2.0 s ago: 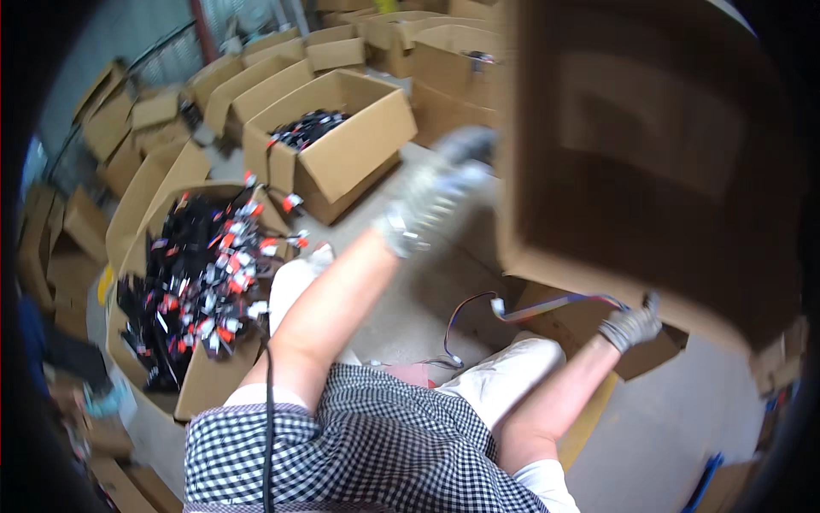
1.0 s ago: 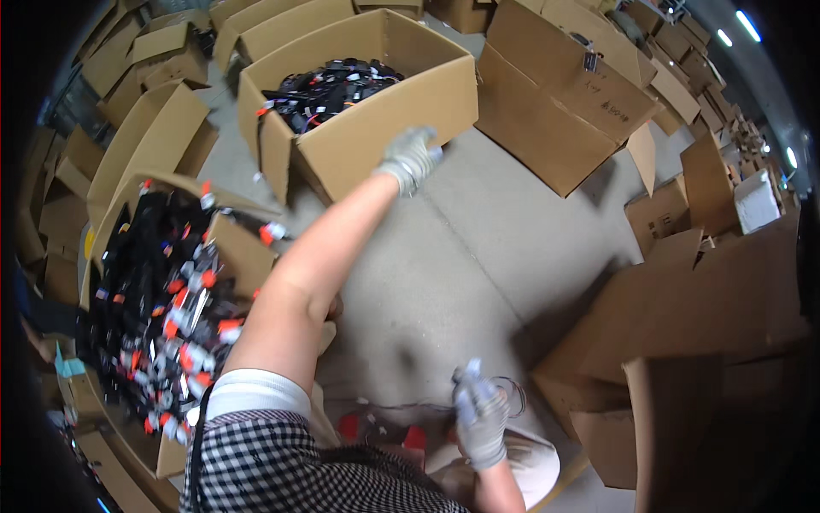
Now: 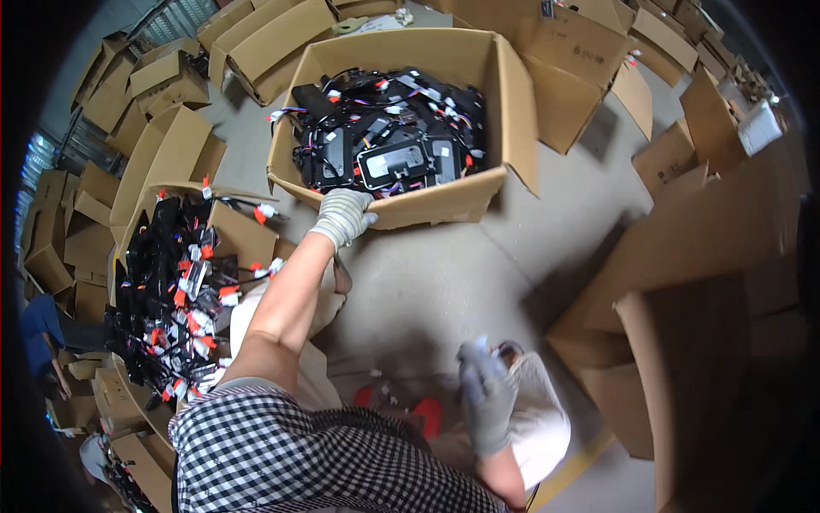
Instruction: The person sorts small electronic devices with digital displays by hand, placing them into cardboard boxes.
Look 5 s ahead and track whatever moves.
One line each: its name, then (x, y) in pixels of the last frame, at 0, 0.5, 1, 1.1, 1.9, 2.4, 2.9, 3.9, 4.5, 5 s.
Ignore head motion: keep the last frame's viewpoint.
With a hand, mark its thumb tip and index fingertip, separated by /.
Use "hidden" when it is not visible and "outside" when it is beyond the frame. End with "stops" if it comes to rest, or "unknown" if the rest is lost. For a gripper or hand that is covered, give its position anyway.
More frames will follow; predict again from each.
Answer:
cardboard box of black devices: (397, 128) (431, 207) (460, 208) (467, 216) (458, 264) (469, 262) (467, 270) (460, 267) stops
multicolored test cable with white plug: (480, 346) (554, 315) (503, 363) (505, 364) (467, 374) (442, 379) (458, 388) (580, 365) (590, 379) (486, 417)
black display unit with cable: hidden (368, 276) (368, 276) (368, 276) (368, 276) (368, 276) (408, 402) (384, 504) (444, 407) (450, 384)
left hand: (374, 219)/(367, 209) (336, 269)/(329, 243) (450, 332)/(429, 316) (466, 345)/(448, 330) (455, 402)/(447, 390) (425, 279)/(427, 258) (371, 339)/(379, 322) (337, 408)/(351, 375) (388, 364)/(387, 350) (374, 358)/(375, 347)
right hand: (467, 372)/(465, 359) (518, 317)/(547, 308) (605, 263)/(616, 258) (610, 255)/(619, 248) (617, 316)/(625, 309) (620, 330)/(623, 320) (618, 346)/(626, 340) (540, 406)/(534, 400) (584, 349)/(585, 345) (448, 448)/(448, 442)

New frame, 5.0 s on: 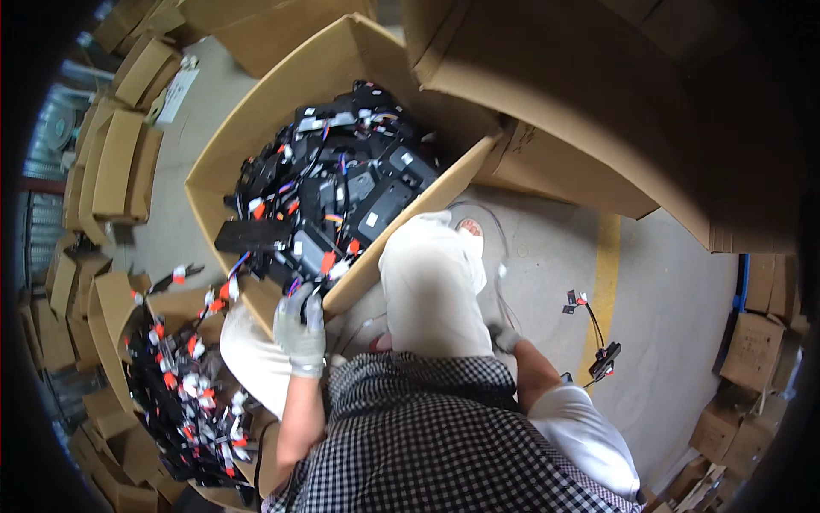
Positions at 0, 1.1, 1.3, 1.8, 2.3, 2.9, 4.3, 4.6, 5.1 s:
multicolored test cable with white plug: (500, 289) (340, 404) (334, 408) (343, 429) (341, 423) (338, 409) (316, 413) (306, 410) (342, 380)
black display unit with cable: (311, 250) (184, 460) (180, 453) (194, 372) (184, 356) (142, 410) hidden hidden hidden
black display unit with cable: (252, 236) (252, 236) (252, 236) (252, 236) (252, 236) (252, 236) (270, 338) (274, 321) (286, 287)
left hand: (314, 297)/(310, 289) (342, 417)/(344, 391) (347, 408)/(347, 389) (315, 285)/(319, 277) (212, 334)/(210, 299) (171, 413)/(161, 398) (292, 393)/(274, 389) (307, 391)/(295, 375) (334, 399)/(336, 386)
right hand: (491, 339)/(488, 334) (359, 418)/(335, 398) (345, 420)/(332, 396) (362, 433)/(341, 434) (359, 426)/(340, 420) (354, 414)/(342, 403) (316, 424)/(299, 381) (303, 413)/(288, 385) (340, 383)/(331, 377)

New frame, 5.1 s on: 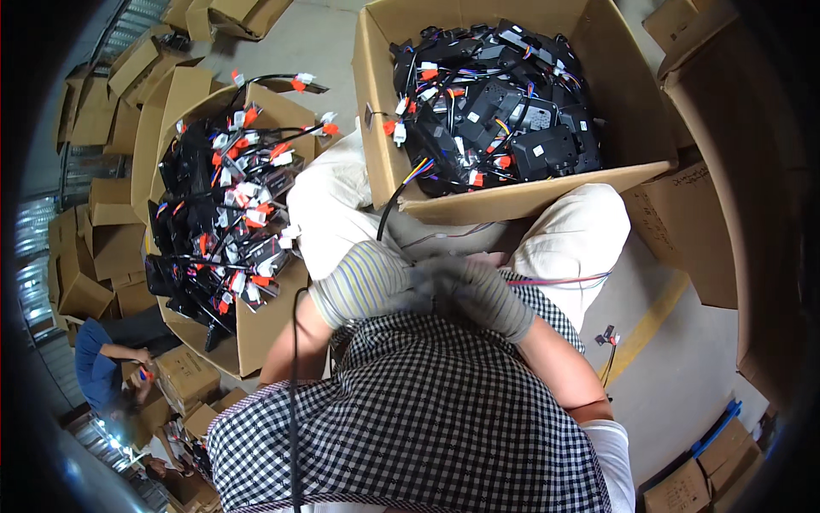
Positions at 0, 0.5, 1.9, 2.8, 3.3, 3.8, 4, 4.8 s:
multicolored test cable with white plug: (442, 276) (433, 285) (457, 254) (511, 221) (517, 192) (495, 174) (486, 186) (458, 219)
black display unit with cable: (438, 151) (446, 136) hidden hidden hidden hidden hidden hidden
black display unit with cable: (484, 113) (484, 113) (481, 113) (495, 86) (492, 79) (492, 82) (447, 68) (301, 107)
left hand: (412, 291)/(422, 278) (440, 106)/(411, 103) (423, 136)/(422, 136) (479, 225)/(489, 196) (492, 194)/(504, 173) (504, 100)/(500, 83) (476, 71)/(470, 65) (263, 129)/(278, 98)
right hand: (443, 278)/(427, 267) (439, 303)/(423, 297) (460, 254)/(450, 241) (529, 216)/(512, 193) (536, 191)/(515, 175) (519, 168)/(491, 165) (507, 174)/(480, 177) (471, 215)/(454, 213)

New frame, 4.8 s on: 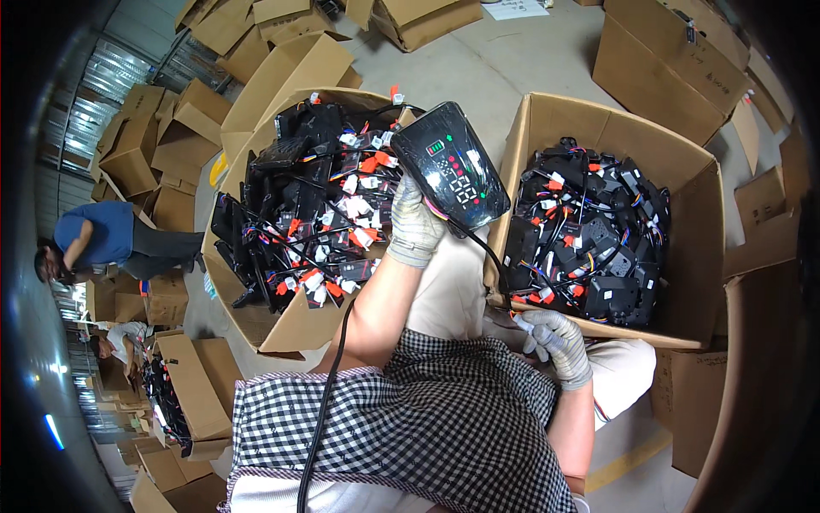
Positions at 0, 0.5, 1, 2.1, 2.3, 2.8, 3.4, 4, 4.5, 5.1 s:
multicolored test cable with white plug: (528, 326) (593, 448) (583, 451) (612, 321) (591, 317) (571, 349) (574, 355) (586, 337) (559, 352) (549, 349)
black display unit with cable: (451, 167) (610, 302) (631, 452) hidden hidden hidden hidden hidden hidden hidden
black display unit with cable: hidden hidden hidden (626, 253) (621, 268) (625, 278) (637, 281) (643, 273) (620, 205) (555, 207)
left hand: (414, 169)/(434, 144) (583, 273)/(611, 280) (619, 447)/(619, 448) (570, 295)/(595, 268) (562, 325)/(587, 298) (551, 335)/(543, 337) (567, 337)/(561, 334) (614, 283)/(619, 277) (598, 209)/(609, 187) (518, 188)/(548, 180)
right hand: (540, 328)/(527, 319) (604, 463)/(606, 441) (594, 460)/(604, 435) (625, 329)/(620, 307) (601, 323)/(597, 299) (575, 359)/(571, 325) (591, 360)/(578, 325) (599, 348)/(591, 315) (580, 365)/(553, 343) (567, 356)/(550, 338)

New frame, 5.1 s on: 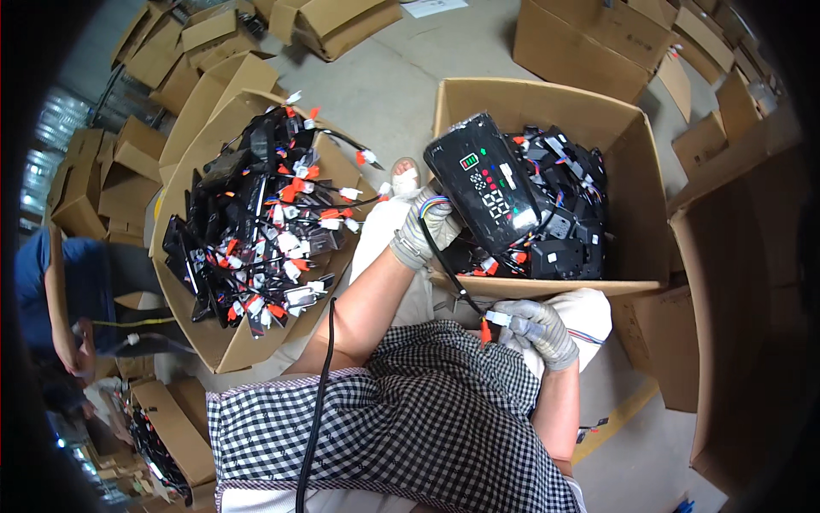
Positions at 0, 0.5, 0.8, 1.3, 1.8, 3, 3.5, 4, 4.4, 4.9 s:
multicolored test cable with white plug: (502, 319) (514, 304) (512, 305) (505, 304) (582, 294) (511, 305) (503, 322) (509, 306) stops
black display unit with cable: (511, 171) (511, 171) (511, 171) (508, 160) (542, 193) (528, 193) (479, 178) (381, 144) (251, 205) (251, 205)
left hand: (443, 170)/(472, 158) (313, 134)/(315, 119) (500, 216)/(501, 216) (499, 208)/(497, 202) (548, 226)/(552, 203) (527, 230)/(520, 215) (458, 173)/(478, 156) (334, 162)/(360, 135) (306, 184)/(302, 178) (325, 121)/(316, 126)
right hand: (521, 323)/(501, 309) (528, 309)/(512, 295) (522, 310)/(509, 298) (514, 310)/(503, 296) (588, 304)/(581, 273) (519, 313)/(503, 296) (521, 322)/(499, 316) (520, 312)/(508, 303) stops

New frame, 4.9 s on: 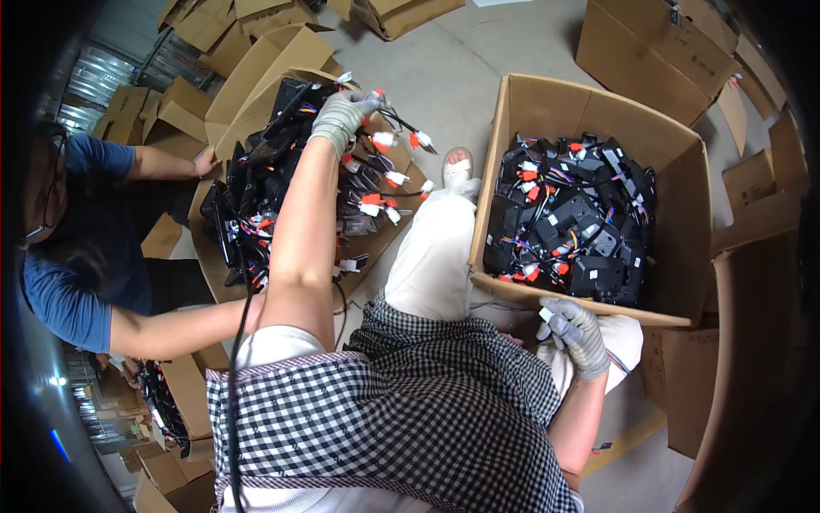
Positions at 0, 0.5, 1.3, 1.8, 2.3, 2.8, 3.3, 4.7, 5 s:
multicolored test cable with white plug: (546, 314) (540, 311) (547, 313) (541, 313) (545, 313) (595, 318) (619, 311) (562, 486) (547, 464)
black display unit with cable: hidden hidden hidden (569, 217) (569, 217) (575, 235) (604, 247) (591, 289) (603, 285)
left hand: (376, 101)/(367, 106) (430, 183)/(440, 182) (358, 294)/(350, 282) (385, 258)/(389, 244) (552, 260)/(549, 255) (578, 173)/(584, 153) (583, 282)/(593, 233) (566, 264)/(550, 282) (582, 264)/(579, 267)
right hand: (556, 319)/(545, 306) (547, 317)/(538, 302) (546, 314)/(543, 301) (544, 318)/(539, 303) (551, 321)/(542, 302) (603, 327)/(595, 297) (628, 324)/(620, 280) (562, 467)/(562, 473) (559, 477)/(550, 481)

